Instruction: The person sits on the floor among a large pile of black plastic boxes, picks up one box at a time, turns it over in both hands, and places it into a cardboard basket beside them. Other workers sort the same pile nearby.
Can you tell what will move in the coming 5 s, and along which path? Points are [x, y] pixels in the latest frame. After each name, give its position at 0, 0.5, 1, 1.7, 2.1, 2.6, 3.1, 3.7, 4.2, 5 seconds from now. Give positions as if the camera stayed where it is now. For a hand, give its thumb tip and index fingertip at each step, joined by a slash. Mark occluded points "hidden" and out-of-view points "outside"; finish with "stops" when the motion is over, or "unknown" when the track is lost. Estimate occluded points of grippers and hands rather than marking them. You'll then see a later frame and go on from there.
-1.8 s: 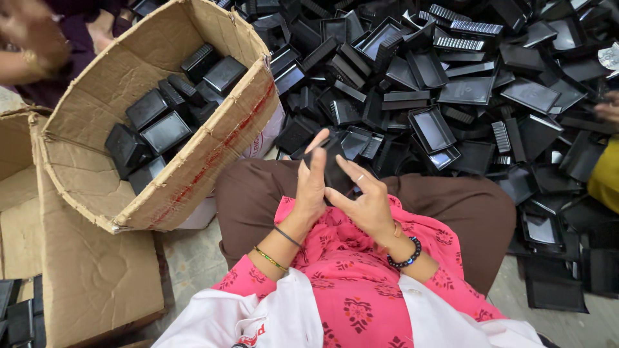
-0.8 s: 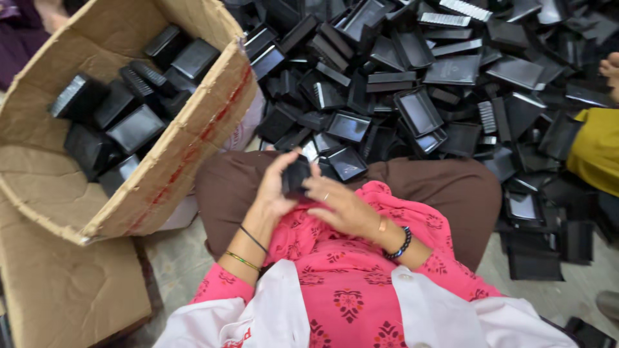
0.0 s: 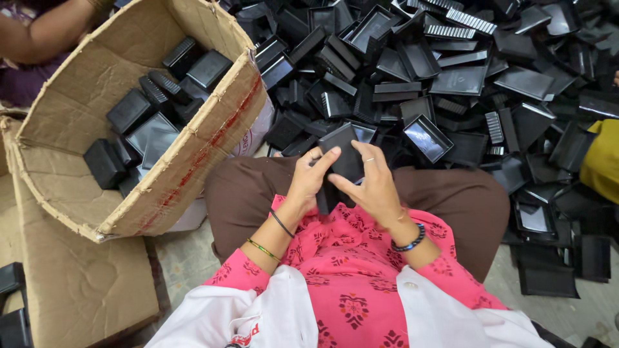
black plastic box: [334, 169] [327, 172] [296, 167] [129, 104] stops
black plastic box: hidden hidden hidden [290, 160] [320, 210] [332, 171] [324, 159] [176, 95] [171, 111] [171, 111]
black plastic box: hidden hidden hidden hidden hidden hidden hidden hidden [289, 161] [302, 195]
left hand: [330, 147]/[338, 146] [298, 141]/[324, 133] [288, 147]/[286, 127] [279, 140]/[278, 127] [314, 169]/[330, 179] [314, 141]/[329, 127] [313, 145]/[317, 123] [170, 96]/[198, 106] [285, 135]/[285, 122] [304, 166]/[307, 162]
right hand: [339, 175]/[357, 145] [326, 188]/[335, 157] [327, 180]/[328, 165] [379, 158]/[379, 150] [407, 138]/[410, 122] [334, 186]/[346, 160] [326, 187]/[336, 154] [386, 131]/[397, 124] [363, 144]/[373, 147] [401, 143]/[403, 138]

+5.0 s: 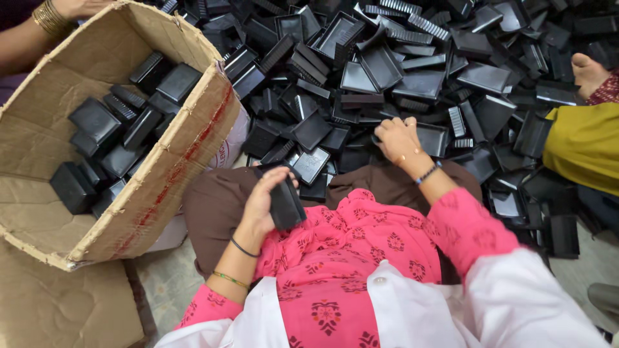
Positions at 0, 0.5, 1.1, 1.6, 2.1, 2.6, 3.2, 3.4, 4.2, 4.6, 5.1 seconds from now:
black plastic box: [285, 201] [307, 184] [295, 167] [165, 124] [171, 86] stops
black plastic box: hidden hidden hidden [318, 176] [313, 198] [284, 195] [308, 190] [307, 165] [301, 169] [171, 97] [137, 83]
black plastic box: hidden hidden hidden hidden hidden hidden hidden hidden hidden [312, 179] [294, 184]
left hand: [285, 173]/[288, 168] [291, 152]/[307, 142] [293, 152]/[285, 134] [151, 118]/[170, 106] [289, 168]/[307, 163] [278, 161]/[282, 161] [312, 158]/[324, 158] [310, 150]/[304, 141] [298, 154]/[291, 134] [155, 95]/[198, 89] [276, 167]/[284, 161]
right hand: [379, 142]/[380, 137] [308, 184]/[319, 159] [299, 192]/[305, 160] [319, 190]/[324, 164] [340, 187]/[325, 191] [378, 156]/[380, 144] [314, 191]/[327, 144] [335, 168]/[356, 133] [312, 189]/[317, 155] [305, 168]/[307, 138] [317, 174]/[319, 167]

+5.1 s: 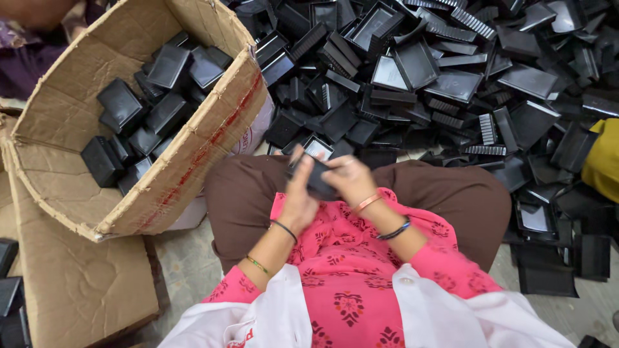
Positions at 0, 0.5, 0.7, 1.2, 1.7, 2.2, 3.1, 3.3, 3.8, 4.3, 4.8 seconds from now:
black plastic box: [314, 177] [276, 183] [315, 169] [320, 169] [317, 147] [146, 155] stops
black plastic box: hidden hidden hidden hidden [333, 185] [328, 175] [337, 180] [338, 170] [331, 165] [318, 159] [126, 102]
left hand: [296, 158]/[305, 152] [272, 150]/[276, 145] [309, 142]/[317, 141] [278, 129]/[312, 124] [284, 117]/[279, 128] [289, 155]/[293, 164] [324, 147]/[348, 157] [326, 144]/[339, 137] [305, 144]/[320, 129] [316, 151]/[311, 122] [187, 95]/[119, 86]
right hand: [336, 168]/[338, 161] [323, 157]/[321, 145] [326, 163]/[339, 129] [318, 176]/[324, 148] [333, 163]/[331, 141] [333, 197]/[335, 194] [358, 184]/[359, 162] [340, 188]/[352, 153] [325, 186]/[339, 153] [341, 174]/[338, 154] [383, 101]/[394, 90]

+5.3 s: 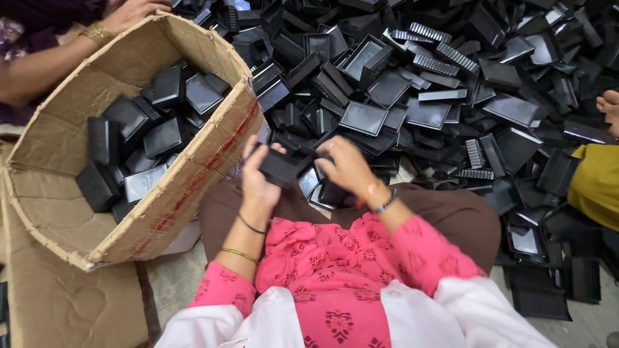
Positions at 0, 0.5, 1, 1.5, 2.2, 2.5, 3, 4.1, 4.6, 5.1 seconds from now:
black plastic box: [280, 167] [323, 211] [319, 182] [313, 188] [300, 191] [98, 120] [103, 193] stops
black plastic box: hidden hidden hidden hidden hidden [337, 184] [256, 167] [277, 193] [152, 162] [152, 162]
black plastic box: hidden hidden hidden hidden hidden hidden hidden hidden [326, 149] [308, 183]
left hand: [264, 149]/[259, 138] [323, 180]/[335, 180] [288, 151]/[315, 145] [281, 156]/[307, 164] [273, 162]/[268, 173] [202, 144]/[233, 151] [235, 144]/[251, 136] [257, 172]/[237, 178] [294, 185]/[294, 180] [295, 166]/[297, 148]
right hand: [323, 170]/[323, 161] [355, 186]/[354, 167] [330, 195]/[332, 168] [322, 215]/[332, 183] [328, 201]/[331, 187] [385, 153]/[388, 145] [324, 182]/[348, 168] [306, 206]/[306, 188] [332, 149]/[331, 138] [333, 194]/[333, 189]

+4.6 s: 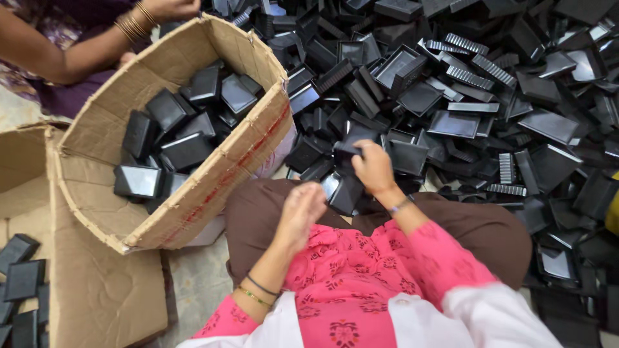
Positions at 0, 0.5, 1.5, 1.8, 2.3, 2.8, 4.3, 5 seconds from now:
black plastic box: [350, 155] [331, 187] [351, 199] [334, 193] [333, 191] [200, 121] hidden hidden
black plastic box: hidden hidden hidden hidden hidden [336, 204] [333, 187] [327, 190]
left hand: [315, 189]/[315, 183] [320, 169]/[322, 152] [347, 173]/[354, 173] [290, 157]/[324, 157] [336, 177]/[332, 159] [236, 124]/[254, 134] [302, 155]/[332, 152] [299, 153]/[325, 164]
right hand: [354, 156]/[354, 145] [354, 200]/[353, 195] [368, 199]/[388, 169] [342, 212]/[349, 181] [342, 210]/[348, 179] [339, 211]/[345, 197] [338, 209]/[343, 181] [331, 220]/[344, 191]

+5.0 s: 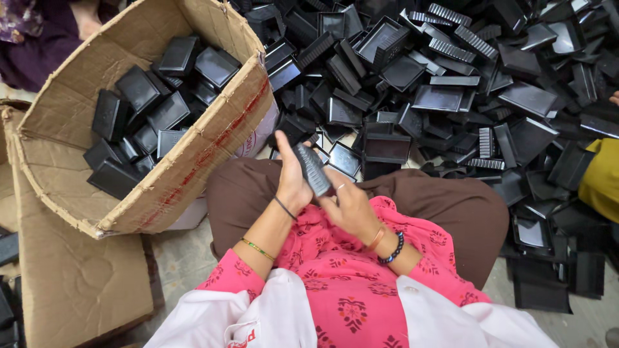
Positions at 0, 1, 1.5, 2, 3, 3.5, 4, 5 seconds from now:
black plastic box: [311, 170] [192, 103] stops
black plastic box: hidden hidden [309, 160] [330, 162] [293, 157] [134, 134] stops
black plastic box: hidden hidden hidden hidden hidden [333, 122] [320, 156] [286, 161]
left hand: [282, 133]/[309, 144] [295, 145]/[296, 146] [299, 137]/[308, 138] [332, 145]/[333, 153] [289, 146]/[286, 123] [303, 131]/[310, 130] [286, 125]/[324, 126] [273, 142]/[272, 122]
right hand: [316, 199]/[329, 170] [338, 166]/[340, 157] [343, 117]/[346, 110] [343, 160]/[353, 143] [310, 170]/[311, 154] [337, 142]/[348, 127] [333, 174]/[343, 150] [304, 170]/[304, 154]

